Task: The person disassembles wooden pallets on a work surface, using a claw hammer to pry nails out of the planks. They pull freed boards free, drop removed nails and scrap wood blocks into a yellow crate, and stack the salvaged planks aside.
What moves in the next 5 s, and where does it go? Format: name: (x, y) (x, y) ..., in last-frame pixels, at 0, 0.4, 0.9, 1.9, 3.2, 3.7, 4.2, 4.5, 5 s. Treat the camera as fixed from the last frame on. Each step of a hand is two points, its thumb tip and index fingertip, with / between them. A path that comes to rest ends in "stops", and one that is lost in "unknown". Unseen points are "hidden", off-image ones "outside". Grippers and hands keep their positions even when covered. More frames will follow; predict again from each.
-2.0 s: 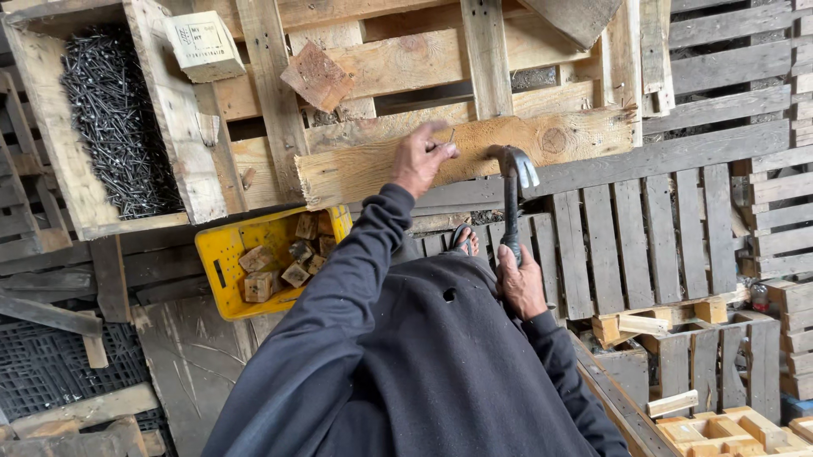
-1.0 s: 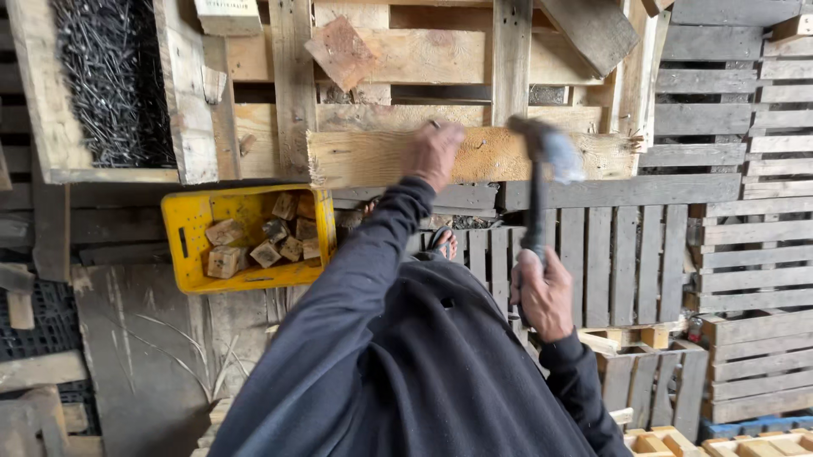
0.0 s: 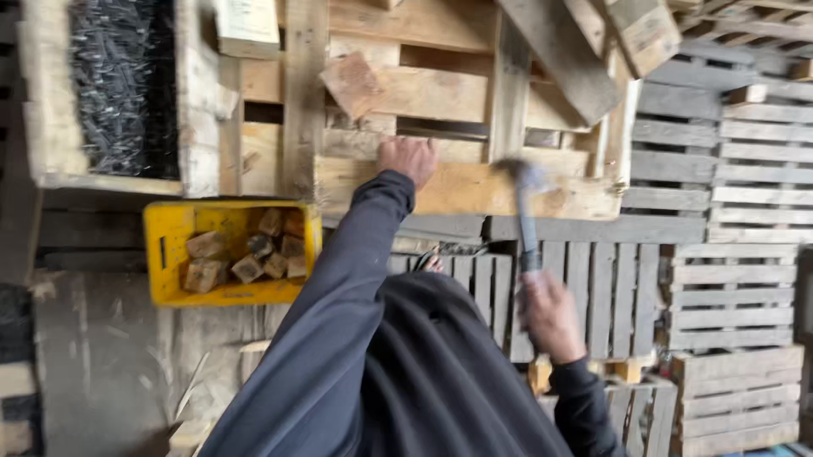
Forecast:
black-handled claw hammer: (526, 228) (507, 245) (498, 241) (495, 107) stops
yellowish plank with a knot: (467, 189) (467, 189) (467, 189) (467, 189) (447, 160) (457, 183) stops
reddish-brown wood block: (353, 85) (353, 85) (353, 85) (356, 100) (358, 183) (307, 186) hidden hidden hidden
left hand: (439, 133)/(419, 156) (438, 141)/(415, 170) (436, 142)/(412, 171) (359, 147)/(321, 92) (367, 215)/(341, 166) (329, 199)/(311, 165) (323, 175)/(321, 180) (322, 166)/(320, 168) (330, 205)/(322, 130)
right hand: (533, 279)/(526, 287) (511, 270)/(506, 279) (501, 282)/(500, 288) (451, 219)/(447, 212) (424, 170)/(406, 176) (393, 215)/(399, 210) (378, 198)/(369, 173) (371, 191)/(357, 173) (371, 179)/(362, 165)

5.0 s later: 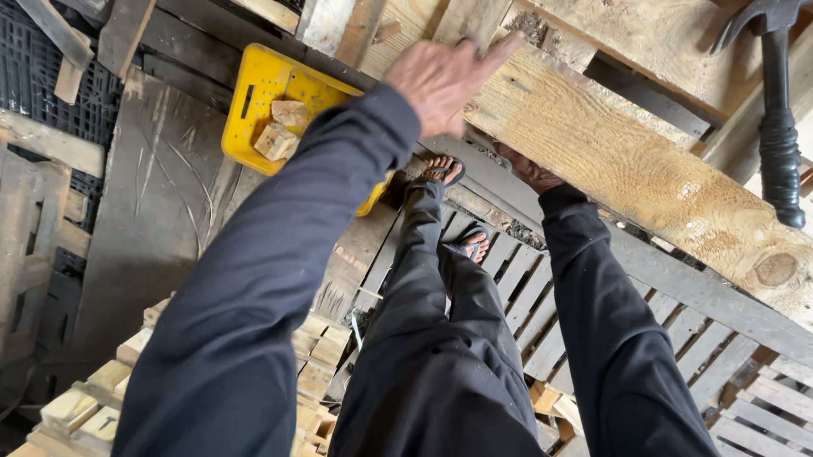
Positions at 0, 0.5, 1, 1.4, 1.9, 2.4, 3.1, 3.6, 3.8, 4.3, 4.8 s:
black-handled claw hammer: (777, 108) (777, 108) (777, 108) (777, 108) (777, 108) (777, 108) (795, 98) (575, 216) (586, 217) (593, 211) (616, 191)
yellowish plank with a knot: (648, 182) (647, 173) (652, 170) (668, 188) (675, 186) (687, 177) stops
small bunch of nails: hidden hidden hidden hidden (442, 92) (385, 203) (467, 122) (457, 71) (492, 73) (505, 74) (533, 76)
left hand: (456, 140)/(504, 34) (464, 109)/(518, 20) (485, 122)/(488, 3) (479, 93)/(465, 64) (475, 95)/(461, 76) (379, 171)/(398, 177) (452, 102)/(466, 101) (485, 71)/(475, 58) (520, 63)/(514, 71) (531, 63)/(525, 61) (540, 67)/(535, 69)
right hand: (512, 130)/(514, 107) (498, 143)/(507, 113) (505, 132)/(516, 100) (557, 108)/(508, 103) (534, 123)/(515, 112) (757, 206)/(765, 191) (788, 189)/outside (546, 282)/(544, 266) (560, 278)/(556, 269) (568, 263)/(567, 269) (585, 258)/(586, 260)

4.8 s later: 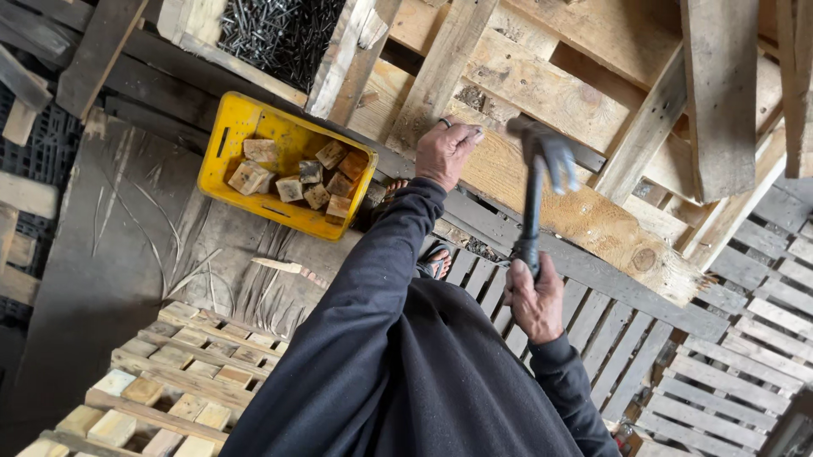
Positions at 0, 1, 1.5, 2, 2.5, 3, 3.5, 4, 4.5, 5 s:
black-handled claw hammer: (531, 216) (508, 229) outside outside (678, 224) (519, 193) (500, 225) (496, 238) (493, 246) (569, 239)
small bunch of nails: (471, 135) (433, 117) hidden hidden hidden hidden (419, 163) (433, 150) (446, 163) (430, 131)
left hand: (475, 129)/(472, 130) (447, 126)/(439, 114) (422, 94)/(419, 77) (423, 104)/(408, 91) (433, 102)/(412, 97) (429, 99)/(414, 89) (404, 143)/(414, 148) (446, 153)/(440, 142) (457, 165)/(457, 158) (450, 128)/(453, 121)
right hand: (517, 263)/(519, 265) (497, 263)/(498, 270) outside (764, 299)/(736, 259) (642, 253)/(632, 225) (517, 249)/(514, 259) (490, 273)/(491, 271) (483, 273)/(485, 276) (477, 282)/(477, 291) (525, 289)/(520, 281)

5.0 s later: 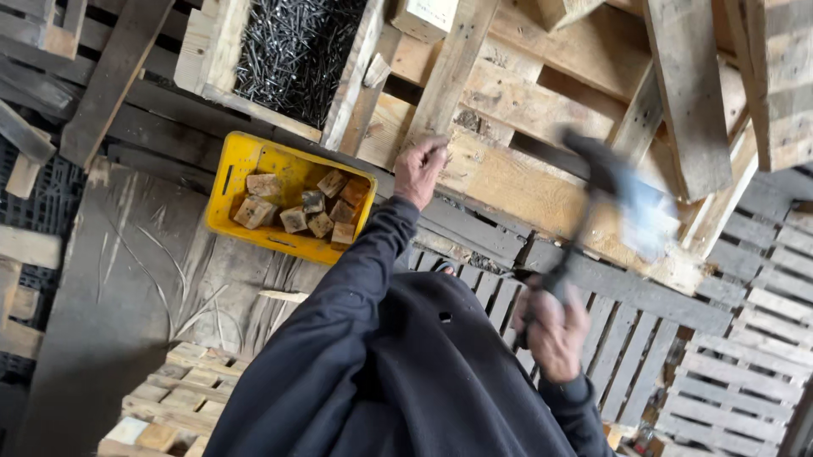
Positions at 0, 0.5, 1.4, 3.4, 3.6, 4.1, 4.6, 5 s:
black-handled claw hammer: (578, 241) (589, 216) (501, 232) (595, 164) stops
yellowish plank with a knot: (565, 207) (565, 207) (565, 207) (538, 184) (467, 218) (354, 274) outside outside
left hand: (451, 148)/(453, 142) (463, 120)/(457, 133) (441, 113)/(442, 121) (447, 251)/(448, 253) (427, 244)/(423, 233) (380, 331)/(373, 312) outside outside
right hand: (541, 293)/(534, 286) (555, 286)/(545, 280) (497, 278)/(501, 288) (580, 197)/(593, 174) unknown

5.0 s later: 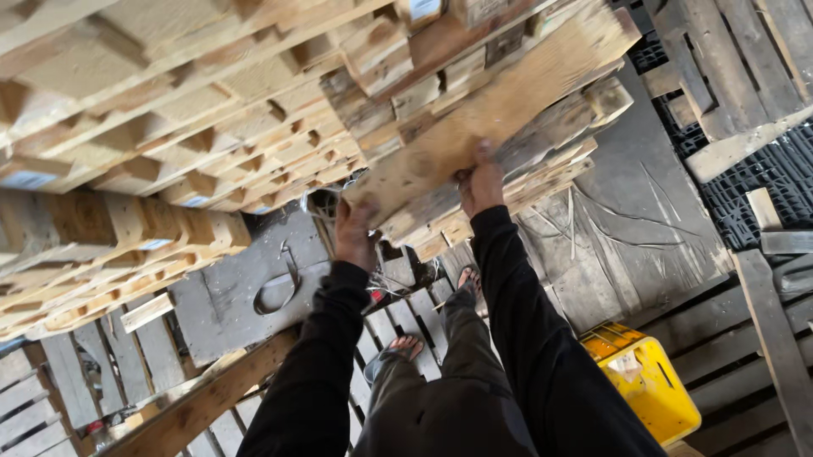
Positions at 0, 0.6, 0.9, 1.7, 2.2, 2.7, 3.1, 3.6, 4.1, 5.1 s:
yellowish plank with a knot: (483, 121) (473, 105) (476, 106) (476, 106) hidden hidden hidden hidden hidden hidden
left hand: (368, 204)/(354, 193) (376, 178)/(340, 160) (353, 169)/(343, 170) outside outside outside outside outside outside outside
right hand: (483, 140)/(466, 145) (510, 121)/(522, 105) (509, 204)/(511, 195) outside outside outside outside outside outside outside

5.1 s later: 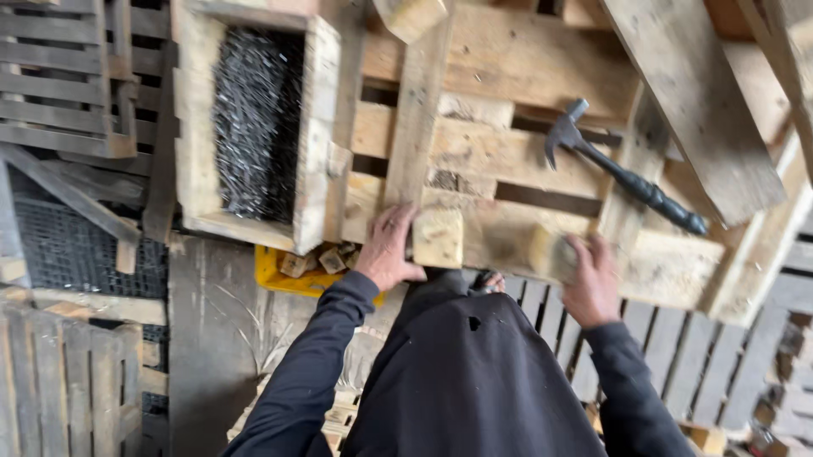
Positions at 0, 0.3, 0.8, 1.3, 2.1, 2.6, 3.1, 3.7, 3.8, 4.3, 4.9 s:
pale rough-cut wood block: (554, 251) (568, 265) (558, 273) (661, 292) (672, 294) (673, 298) (621, 289) (667, 286) (667, 286) (667, 286) hidden
tan wood block with yellow mark: (410, 15) (410, 15) (492, 156) (574, 265) stops
grey weathered plank: (686, 89) (686, 89) (686, 89) (686, 89) (686, 89) (686, 89) (686, 89) (686, 89) (686, 89) (601, 39) (548, 146)
left hand: (423, 275)/(416, 202) (423, 81)/outside (472, 194)/(472, 125) (544, 272)/(581, 235) (573, 283)/(559, 219) (627, 321)/(656, 256) (619, 315)/(638, 267) (615, 258)/(629, 219) (611, 235)/(612, 200) (605, 233)/(604, 213) (540, 231)/(539, 223)
right hand: (570, 282)/(563, 235) (585, 295)/(581, 250) (571, 296)/(572, 257) (671, 318)/(680, 274) (687, 326)/(696, 279) (645, 328)/(671, 316) (617, 323)/(621, 312) (759, 277)/(779, 267) (781, 218)/outside (646, 142)/(703, 67) (640, 287)/(668, 227)

